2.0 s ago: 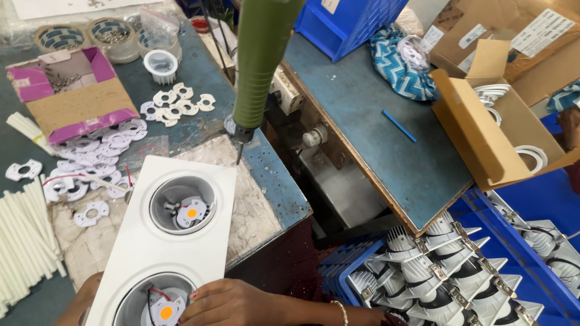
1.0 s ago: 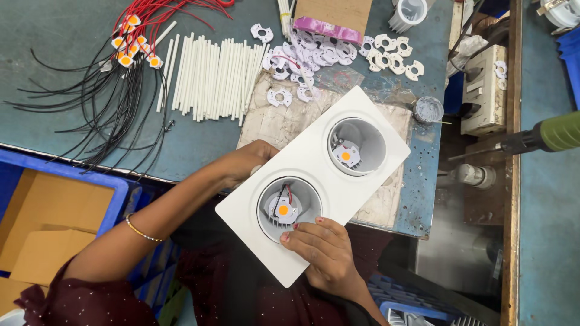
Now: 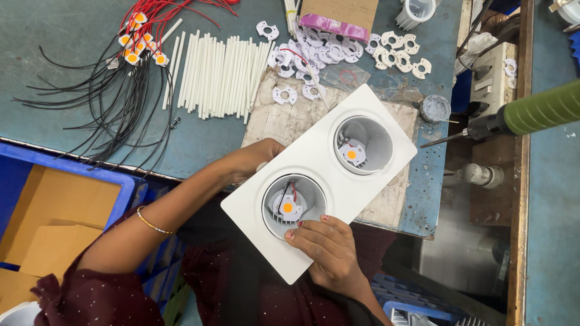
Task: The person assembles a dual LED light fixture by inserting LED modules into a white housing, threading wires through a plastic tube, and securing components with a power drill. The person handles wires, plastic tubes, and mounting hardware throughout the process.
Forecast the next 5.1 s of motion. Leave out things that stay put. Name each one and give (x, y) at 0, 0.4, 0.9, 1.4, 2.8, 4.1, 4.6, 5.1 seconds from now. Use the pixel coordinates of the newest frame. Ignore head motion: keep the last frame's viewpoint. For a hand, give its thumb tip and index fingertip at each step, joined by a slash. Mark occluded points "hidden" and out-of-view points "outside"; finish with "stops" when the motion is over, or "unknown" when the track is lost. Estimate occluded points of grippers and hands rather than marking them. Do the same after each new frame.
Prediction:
thin white sleeve tube: hidden hidden hidden (266, 118) (257, 118) (249, 120) hidden hidden
left hand: (288, 179)/(298, 175) (287, 164)/(295, 156) (284, 162)/(296, 153) (279, 165)/(294, 167) (287, 163)/(302, 162) (283, 161)/(299, 152) (300, 166)/(317, 163) (295, 160)/(311, 151)
right hand: (306, 242)/(290, 236) (309, 241)/(291, 235) (311, 241)/(292, 234) (312, 244)/(292, 234) (311, 243)/(290, 232) (300, 232)/(293, 226) (299, 223)/(299, 227) (300, 213)/(300, 218)

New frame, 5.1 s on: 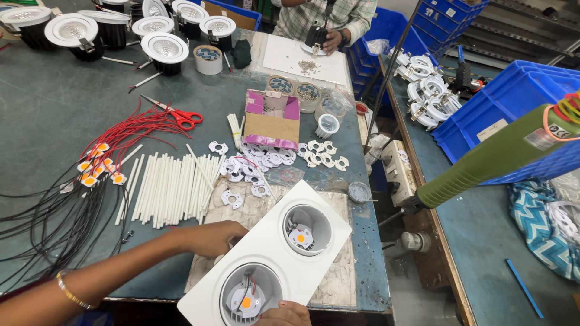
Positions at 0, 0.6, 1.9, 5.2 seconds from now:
white dual LED light fixture: (273, 264) (270, 261) (276, 261) (274, 248)
left hand: (246, 260)/(260, 248) (233, 268)/(247, 252) (246, 253)/(249, 248) (253, 243)/(261, 239)

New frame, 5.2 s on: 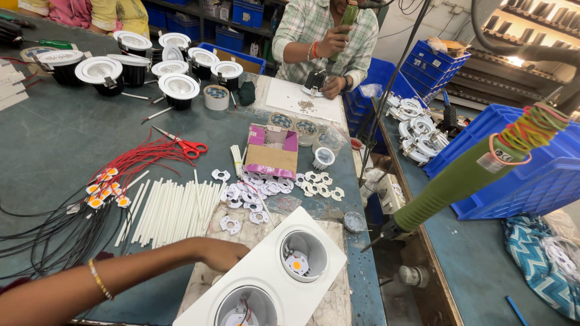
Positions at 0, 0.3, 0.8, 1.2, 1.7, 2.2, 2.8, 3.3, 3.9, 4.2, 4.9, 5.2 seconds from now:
white dual LED light fixture: (268, 290) (264, 304) (271, 292) (270, 292) (270, 292) (266, 281) (262, 282) (279, 309) (282, 322) (269, 307) (285, 304) (281, 290)
thin white sleeve tube: hidden hidden (206, 244) (210, 244) hidden hidden hidden (224, 253) (249, 262) (241, 253) (279, 219) (292, 207)
left hand: (247, 283)/(255, 280) (248, 291)/(263, 284) (234, 278)/(246, 269) (233, 285)/(248, 274) (234, 290)/(246, 282) (209, 264)/(210, 260) (230, 300)/(228, 299) (231, 319)/(232, 318) outside/(207, 303) (218, 320)/(217, 304) (232, 298)/(231, 281) (232, 289)/(233, 279)

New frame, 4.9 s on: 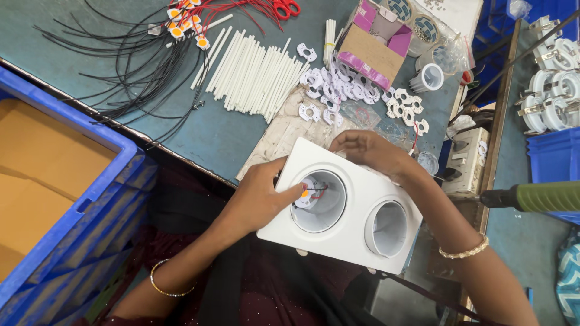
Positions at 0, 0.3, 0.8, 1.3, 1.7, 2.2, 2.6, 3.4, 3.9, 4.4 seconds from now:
white dual LED light fixture: (348, 210) (347, 198) (345, 197) (343, 200) (346, 193) (353, 209) (353, 205) (344, 195) stops
thin white sleeve tube: (373, 128) (390, 122) (525, 110) (325, 228) (331, 219) (333, 240) (331, 215) (322, 208) (365, 178) (410, 145)
left hand: (300, 180)/(300, 165) (302, 172)/(300, 164) (285, 144)/(286, 154) (281, 207)/(301, 174) (290, 199)/(295, 165) (277, 156)/(286, 151) (283, 182)/(301, 151) (285, 177)/(303, 156) (319, 138)/(328, 144) (353, 135)/(360, 141)
right hand: (339, 160)/(331, 153) (408, 114)/(407, 105) (518, 108)/(526, 106) (309, 255)/(318, 225) (323, 243)/(325, 219) (324, 258)/(324, 235) (320, 240)/(322, 214) (312, 238)/(310, 205) (353, 199)/(354, 167) (412, 146)/(406, 131)

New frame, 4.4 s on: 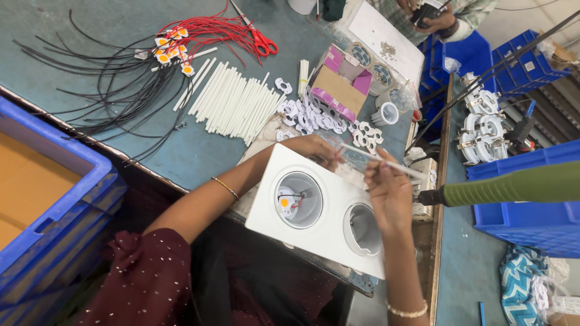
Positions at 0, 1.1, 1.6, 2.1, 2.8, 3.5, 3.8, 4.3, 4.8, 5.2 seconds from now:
thin white sleeve tube: (383, 161) (390, 92) (390, 90) (389, 90) (384, 91) (375, 99) (370, 106) (363, 131) (342, 149) hidden
left hand: (332, 153)/(338, 159) (337, 125)/(347, 130) (338, 127)/(348, 132) (337, 128)/(348, 133) (338, 128)/(348, 132) (338, 134)/(351, 116) (338, 135)/(343, 126) (332, 154)/(331, 160) (288, 187)/(286, 159) (280, 201)/(284, 176)
right hand: (384, 162)/(378, 150) (378, 95)/(376, 96) (378, 94)/(376, 96) (379, 95)/(377, 96) (373, 98)/(369, 97) (365, 107)/(362, 105) (362, 113)/(359, 115) (349, 145)/(346, 144) (329, 171)/(322, 169) (335, 180)/(328, 180)

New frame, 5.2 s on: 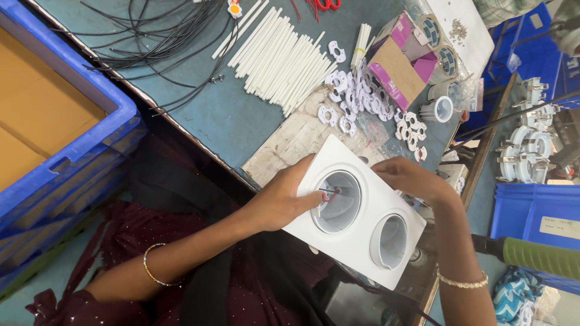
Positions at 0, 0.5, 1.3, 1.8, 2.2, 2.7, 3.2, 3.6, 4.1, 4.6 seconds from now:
white dual LED light fixture: (362, 216) (362, 220) (361, 218) (362, 220) (366, 225) (361, 223) (364, 235) (363, 229) stops
left hand: (321, 197)/(328, 169) (325, 201)/(335, 171) (321, 201)/(333, 172) (319, 204)/(331, 174) (319, 211)/(333, 182) (317, 209)/(331, 176) (314, 225)/(332, 190) (315, 220)/(331, 185) stops
right hand: (372, 179)/(363, 176) (361, 189)/(347, 168) (364, 183)/(351, 172) (365, 180)/(358, 180) (362, 190)/(354, 186) (359, 195)/(348, 179) (366, 203)/(355, 202) (362, 207)/(345, 189) (360, 202)/(355, 195) (358, 199)/(350, 194)

